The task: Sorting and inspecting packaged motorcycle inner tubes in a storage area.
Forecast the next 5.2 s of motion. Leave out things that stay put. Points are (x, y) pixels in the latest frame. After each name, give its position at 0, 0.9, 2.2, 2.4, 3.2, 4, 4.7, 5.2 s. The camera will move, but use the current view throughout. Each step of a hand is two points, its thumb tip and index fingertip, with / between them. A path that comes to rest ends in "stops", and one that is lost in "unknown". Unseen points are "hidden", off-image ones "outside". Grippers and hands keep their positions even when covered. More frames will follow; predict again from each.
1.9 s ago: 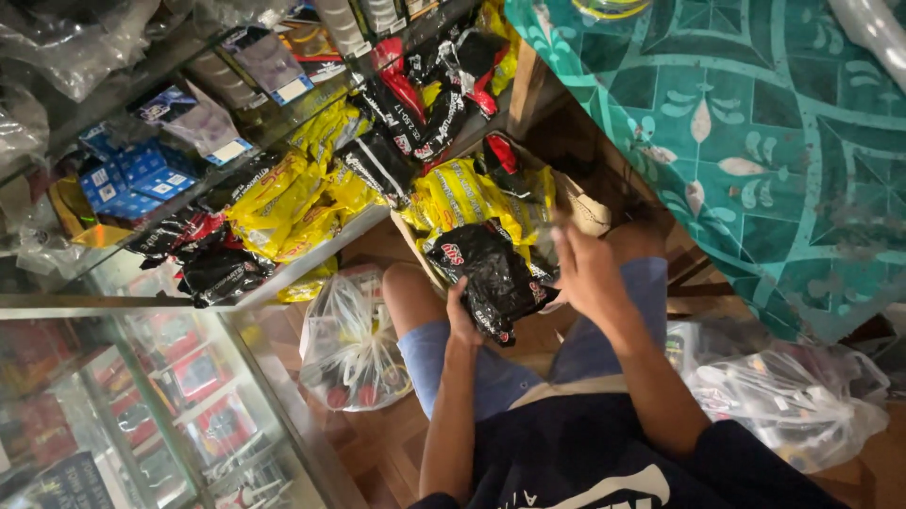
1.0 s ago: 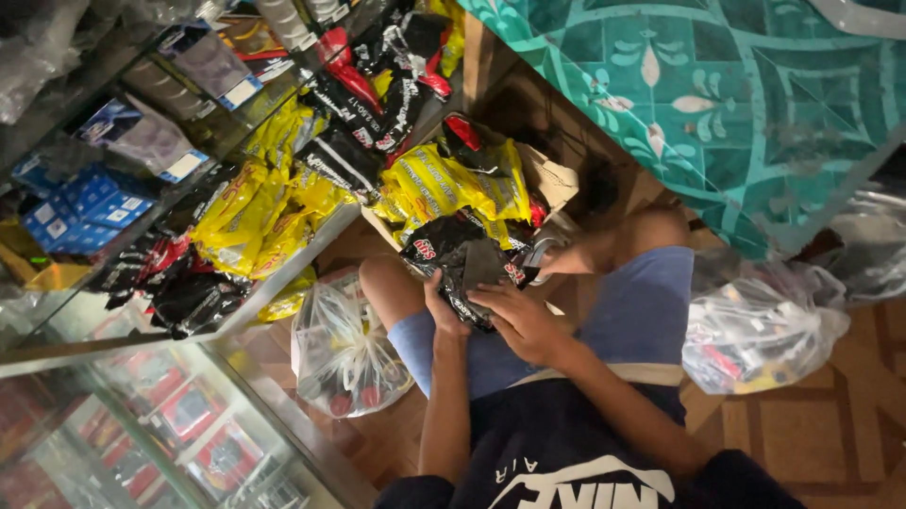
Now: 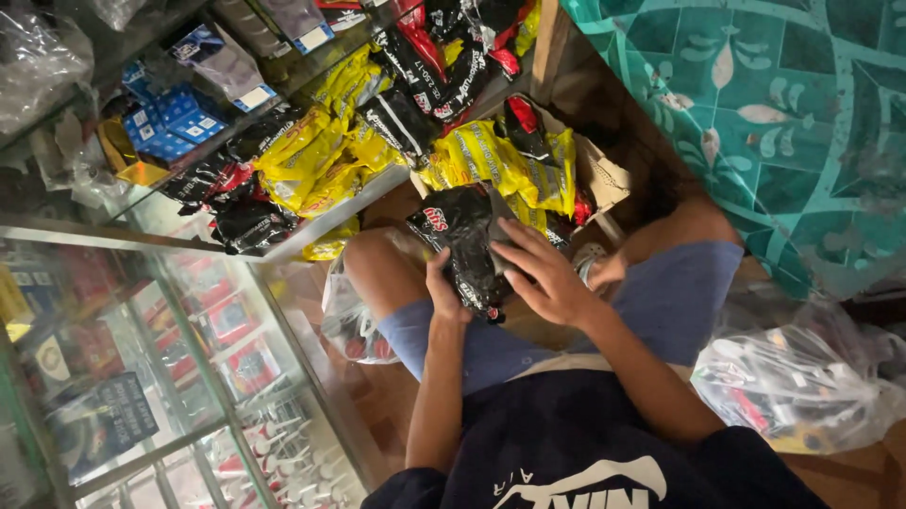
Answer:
black and red inner tube packet: (463, 247) (501, 195) (511, 227) (513, 204) (484, 204) (513, 221) (546, 219) (548, 202)
dark gray wiping cloth: (503, 226) (528, 202) (546, 146) (502, 174) (512, 201) hidden hidden hidden
left hand: (445, 249)/(470, 231) (477, 201)/(507, 196) (491, 215)/(514, 212) (475, 212)/(499, 203) (465, 209)/(488, 206) (496, 216)/(517, 216) (506, 208)/(532, 203) (486, 199)/(523, 198)
right hand: (508, 277)/(493, 244) (505, 284)/(510, 229) (508, 210)/(518, 159) (480, 253)/(480, 201) (486, 280)/(491, 222) (503, 210)/(519, 159) (532, 230)/(559, 192) (578, 204)/(561, 188)

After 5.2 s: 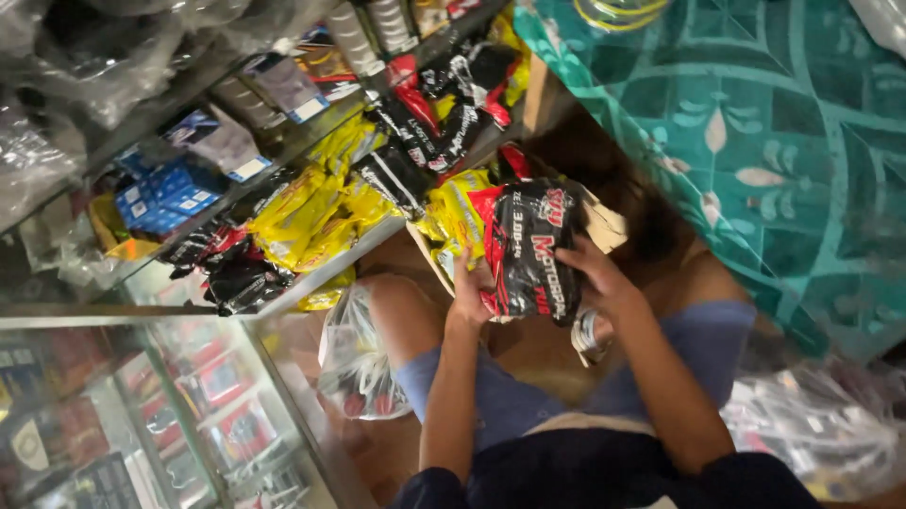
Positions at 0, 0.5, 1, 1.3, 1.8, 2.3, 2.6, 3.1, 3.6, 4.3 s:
black and red inner tube packet: (528, 247) (515, 242) (496, 237) (495, 239) (485, 238) (491, 234) (489, 235) (520, 241) (494, 244) (501, 254)
dark gray wiping cloth: hidden (582, 214) (566, 245) (584, 241) (491, 258) (531, 228) (497, 218) (458, 222) (483, 280) (542, 250)
left hand: (468, 247)/(505, 243) (504, 277)/(506, 247) (503, 268)/(497, 242) (496, 264)/(489, 240) (478, 252)/(496, 248) (485, 252)/(491, 240) (489, 256)/(495, 244) (485, 267)/(509, 255) (458, 260)/(483, 253) (500, 269)/(496, 251)
right hand: (557, 250)/(540, 234) (567, 227)/(573, 196) (589, 234)/(576, 220) (603, 229)/(604, 227) (489, 326)/(491, 275) (503, 304)/(517, 249) (491, 295)/(498, 235) (465, 298)/(461, 236) (501, 347)/(484, 297) (517, 289)/(544, 237)

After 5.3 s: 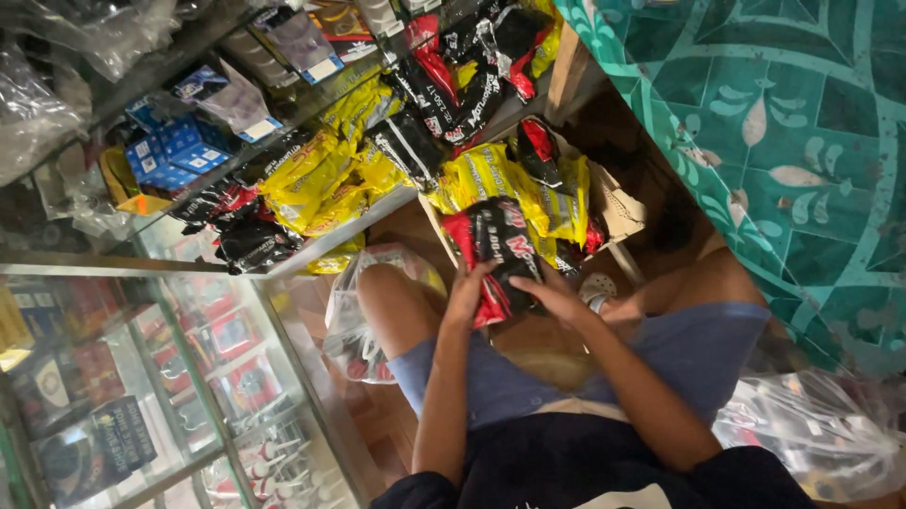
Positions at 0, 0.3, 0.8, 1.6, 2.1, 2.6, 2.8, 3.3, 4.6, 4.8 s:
black and red inner tube packet: (495, 257) (522, 250) (537, 155) (523, 149) stops
yellow inner tube packet: (565, 202) (565, 202) (565, 188) (565, 172) (568, 183) (565, 192) (565, 197) (563, 192) (518, 256) (513, 262)
left hand: (487, 260)/(478, 244) (503, 258)/(499, 243) (483, 258)/(440, 209) (489, 260)/(440, 216) (487, 264)/(442, 225) (491, 263)/(442, 230) (495, 262)/(442, 235) (496, 269)/(463, 249) (505, 242)/(487, 218) (505, 246)/(483, 219)
right hand: (521, 273)/(522, 254) (539, 262)/(537, 249) (531, 186)/(565, 156) (578, 175)/(591, 170) (565, 218)/(584, 214) (563, 224)/(575, 219) (571, 229)/(578, 227) (584, 210)/(583, 201) (618, 246)/(605, 241) (642, 245)/(629, 240)

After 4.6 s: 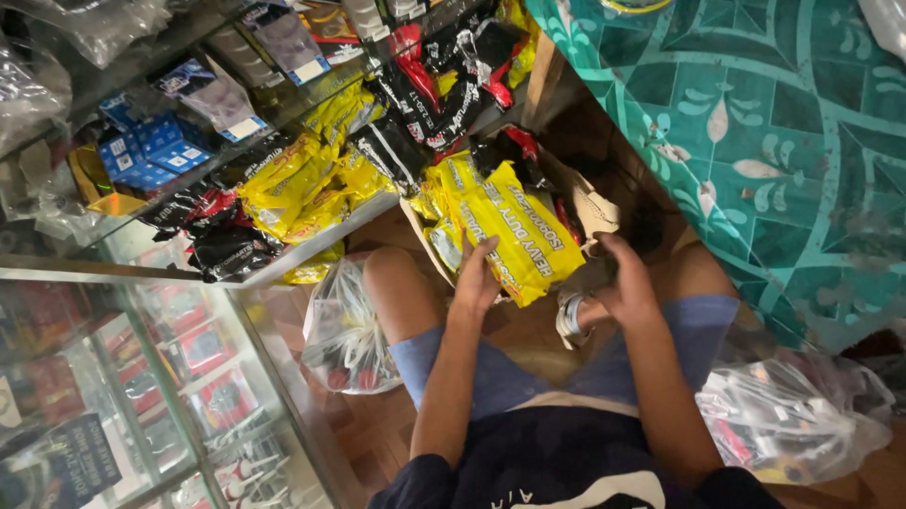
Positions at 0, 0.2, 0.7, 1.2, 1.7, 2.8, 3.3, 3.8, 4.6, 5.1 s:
yellow inner tube packet: (518, 235) (518, 240) (512, 237) (523, 231) (526, 240) (539, 280) (539, 227) (523, 232) (528, 257) (544, 267)
dark gray wiping cloth: (600, 266) (610, 262) (497, 268) (510, 246) (505, 245) (511, 216) (503, 267) (581, 243) (594, 238) (601, 235)
left hand: (495, 241)/(477, 221) (495, 246)/(473, 222) (493, 250)/(474, 229) (505, 251)/(482, 229) (524, 273)/(487, 232) (526, 274)/(503, 234) (492, 237)/(498, 219) (497, 239)/(507, 219) (527, 273)/(502, 227) (544, 282)/(521, 240)
right hand: (601, 243)/(589, 240) (623, 243)/(611, 238) (505, 309)/(514, 261) (511, 294)/(533, 242) (510, 291)/(526, 233) (495, 264)/(498, 230) (526, 322)/(515, 287) (546, 301)/(573, 251) (547, 271)/(566, 233) (579, 235)/(597, 209)

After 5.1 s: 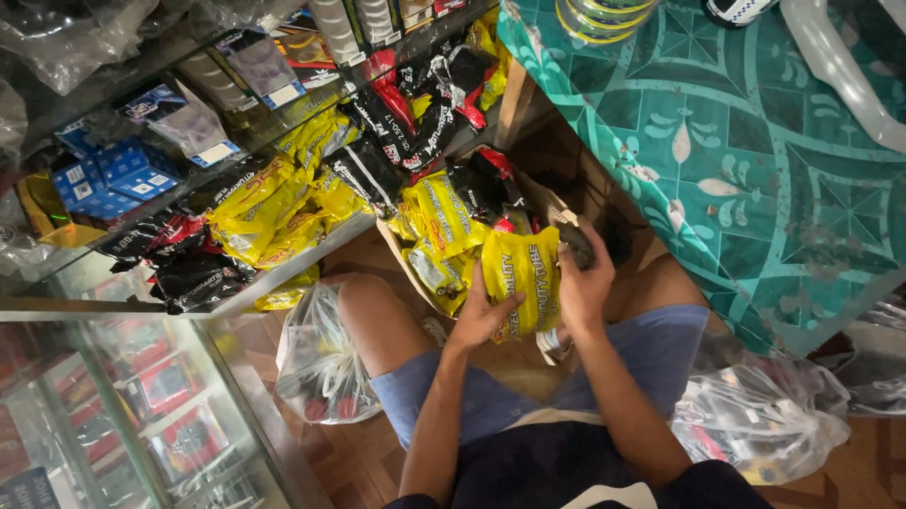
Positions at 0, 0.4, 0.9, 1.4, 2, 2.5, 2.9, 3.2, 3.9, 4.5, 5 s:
yellow inner tube packet: (521, 280) (511, 283) (518, 273) (492, 262) (497, 274) (481, 283) (467, 277) (449, 274) (449, 280) (464, 286) (472, 273)
dark gray wiping cloth: (575, 247) (532, 234) (503, 305) hidden hidden (507, 315) (515, 274) (484, 309) (502, 283) hidden hidden
left hand: (522, 295)/(498, 254) (510, 301)/(479, 259) (493, 308)/(480, 248) (470, 271)/(453, 251) (486, 276)/(465, 248) (474, 278)/(489, 275) (447, 286)/(467, 264) (426, 284)/(443, 261) (431, 287)/(446, 262) (445, 290)/(474, 272) (442, 281)/(483, 263)
right hand: (554, 248)/(569, 222) (518, 283)/(500, 255) (511, 340)/(497, 305) (505, 339)/(485, 321) (516, 314)/(527, 277) (492, 337)/(499, 292) (500, 320)/(501, 282) (475, 375)/(469, 327) (470, 352)/(501, 287) (463, 355)/(469, 290) (456, 343)/(464, 284)

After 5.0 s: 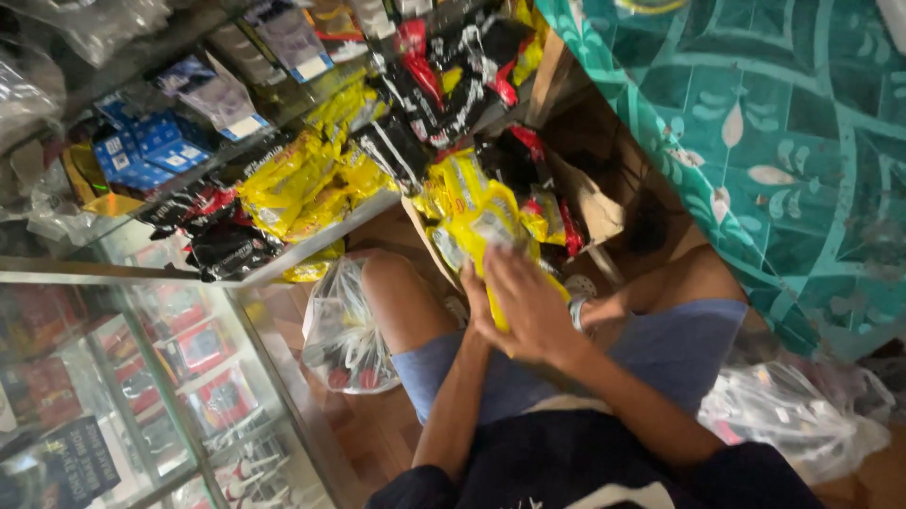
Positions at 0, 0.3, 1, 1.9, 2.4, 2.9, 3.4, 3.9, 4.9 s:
yellow inner tube packet: (495, 254) (494, 269) (519, 283) (523, 293) (520, 298) (492, 278) (472, 286) (547, 270) (542, 226)
left hand: (464, 262)/(507, 244) (462, 265)/(493, 235) (496, 269)/(524, 272) (516, 273)/(534, 268) (516, 284)/(531, 268) (478, 257)/(501, 254) (475, 272)/(451, 249) (540, 287)/(523, 259) (537, 324)/(527, 312)
right hand: (476, 325)/(486, 267) (483, 313)/(501, 253) (519, 264)/(545, 199) (528, 243)/(519, 227) (559, 241)/(543, 228) (521, 305)/(510, 279) (498, 314)/(492, 291) (542, 272)/(548, 271) (537, 236)/(551, 220)

